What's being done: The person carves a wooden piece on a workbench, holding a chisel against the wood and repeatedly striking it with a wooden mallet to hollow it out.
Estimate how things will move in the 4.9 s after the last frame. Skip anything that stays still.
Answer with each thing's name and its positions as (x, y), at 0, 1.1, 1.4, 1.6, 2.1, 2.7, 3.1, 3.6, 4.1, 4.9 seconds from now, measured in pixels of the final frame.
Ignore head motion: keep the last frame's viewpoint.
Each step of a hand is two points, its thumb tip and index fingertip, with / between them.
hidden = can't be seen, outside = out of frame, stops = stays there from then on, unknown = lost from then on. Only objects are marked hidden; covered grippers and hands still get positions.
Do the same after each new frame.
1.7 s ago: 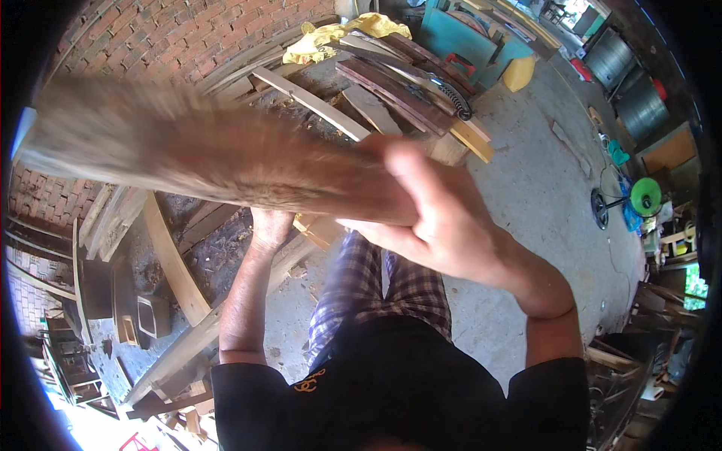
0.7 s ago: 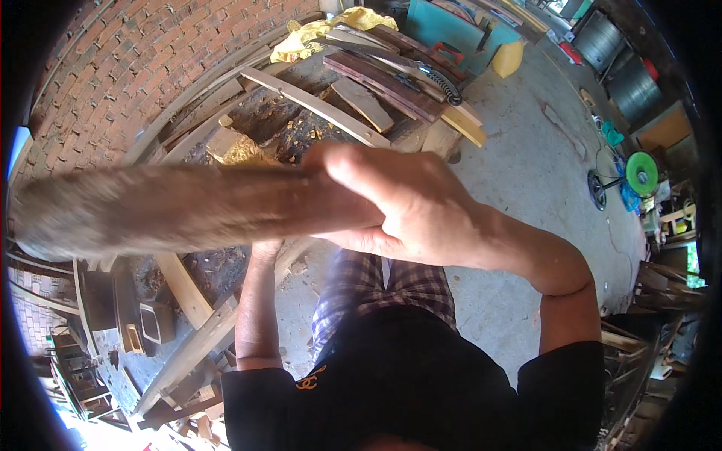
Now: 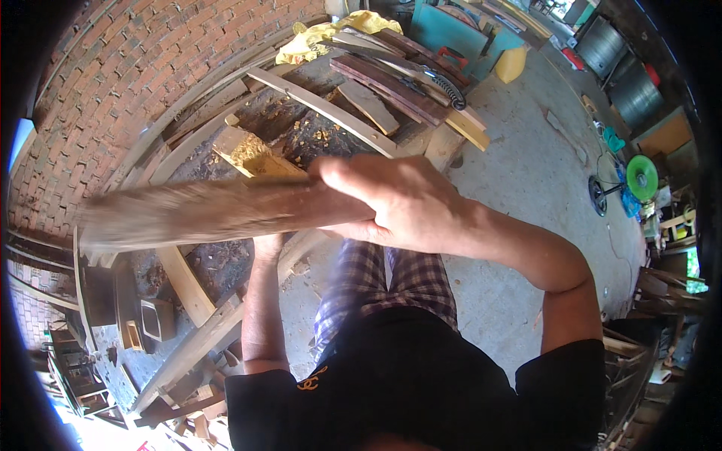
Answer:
wooden club mallet: (259, 209) (281, 148) (276, 164) (317, 193) (298, 178) (401, 207) (338, 106) (268, 180) (272, 214) (334, 102)
wooden-handled chisel: hidden hidden hidden hidden (249, 201) (244, 200) (260, 195) hidden hidden (258, 186)
left hand: (284, 196)/(268, 178) (305, 164)/(294, 153) (303, 174)/(296, 159) (292, 180)/(283, 166) (279, 176)/(268, 174) (268, 182)/(250, 189) (291, 184)/(273, 188) (290, 195)/(289, 176) (277, 201)/(270, 188) (284, 173)/(267, 180)
right hand: (337, 225)/(319, 173) (367, 194)/(366, 133) (367, 206)/(372, 159) (363, 216)/(353, 172) (354, 215)/(354, 172) (413, 241)/(421, 217) (398, 195)/(408, 137) (376, 228)/(371, 171) (357, 234)/(342, 189) (398, 193)/(415, 127)

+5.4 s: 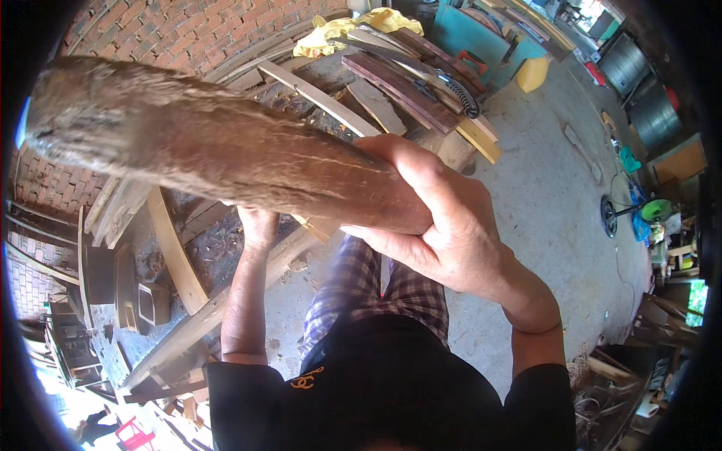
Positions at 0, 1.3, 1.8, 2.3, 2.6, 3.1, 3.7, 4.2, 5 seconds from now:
wooden club mallet: (254, 156) (364, 141) (242, 157) (290, 221) (282, 222) (308, 243) (358, 140) (376, 93) (298, 197)
wooden-handled chisel: hidden (255, 197) hidden hidden hidden (260, 240) (255, 186) (278, 161) hidden
left hand: (265, 190)/(270, 169) (279, 178)/(262, 184) (285, 172)/(273, 159) (287, 189)/(265, 169) (285, 184)/(273, 176) (281, 211)/(268, 209) (275, 165)/(258, 173) (306, 151)/(297, 157) (316, 169)/(303, 168)
right hand: (355, 233)/(366, 145) (402, 219)/(424, 171) (344, 219)/(357, 147) (345, 250)/(341, 200) (348, 257)/(344, 211) (347, 278)/(348, 237) (395, 222)/(412, 179) (382, 210)/(413, 140) (363, 250)/(375, 202)

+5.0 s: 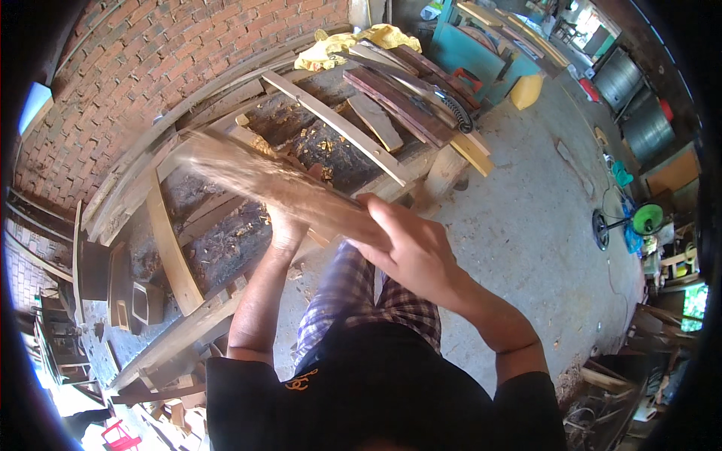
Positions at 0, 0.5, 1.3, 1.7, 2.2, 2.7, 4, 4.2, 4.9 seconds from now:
wooden club mallet: (302, 197) (309, 195) (371, 190) (391, 192) (482, 230) (430, 228) (500, 264) (433, 238) (420, 242)
wooden-handled chisel: hidden hidden (263, 215) (254, 201) (336, 204) (351, 221) (355, 220) (355, 221) (303, 215)
left hand: (318, 175)/(305, 173) (306, 183)/(298, 165) (283, 192)/(271, 202) (268, 177)/(254, 190) (353, 202)/(341, 190) (371, 209)/(359, 204) (377, 202)/(362, 208) (375, 203)/(359, 209) (320, 195)/(308, 198)
right hand: (362, 250)/(375, 204) (368, 255)/(381, 212) (393, 252)/(415, 214) (400, 255)/(422, 219) (424, 284)/(449, 248) (427, 275)/(444, 250) (430, 279)/(443, 269) (421, 279)/(433, 268) (406, 279)/(418, 266)

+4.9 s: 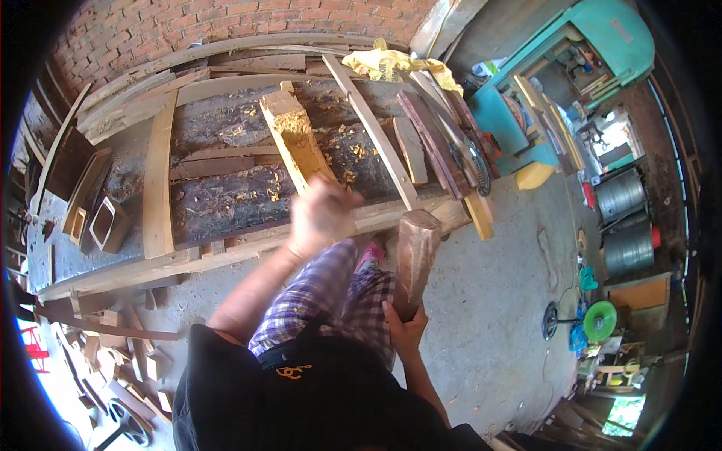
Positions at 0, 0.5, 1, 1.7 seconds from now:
wooden club mallet: (411, 276) (431, 285) (491, 289) (445, 281)
wooden-handled chisel: (327, 210) (369, 201) (408, 194) (388, 231)
left hand: (352, 198)/(339, 196) (393, 209)/(390, 186) (420, 203)/(425, 180) (410, 238)/(416, 225)
right hand: (386, 306)/(399, 297) (394, 309)/(404, 305) (462, 307)/(469, 298) (416, 306)/(429, 294)

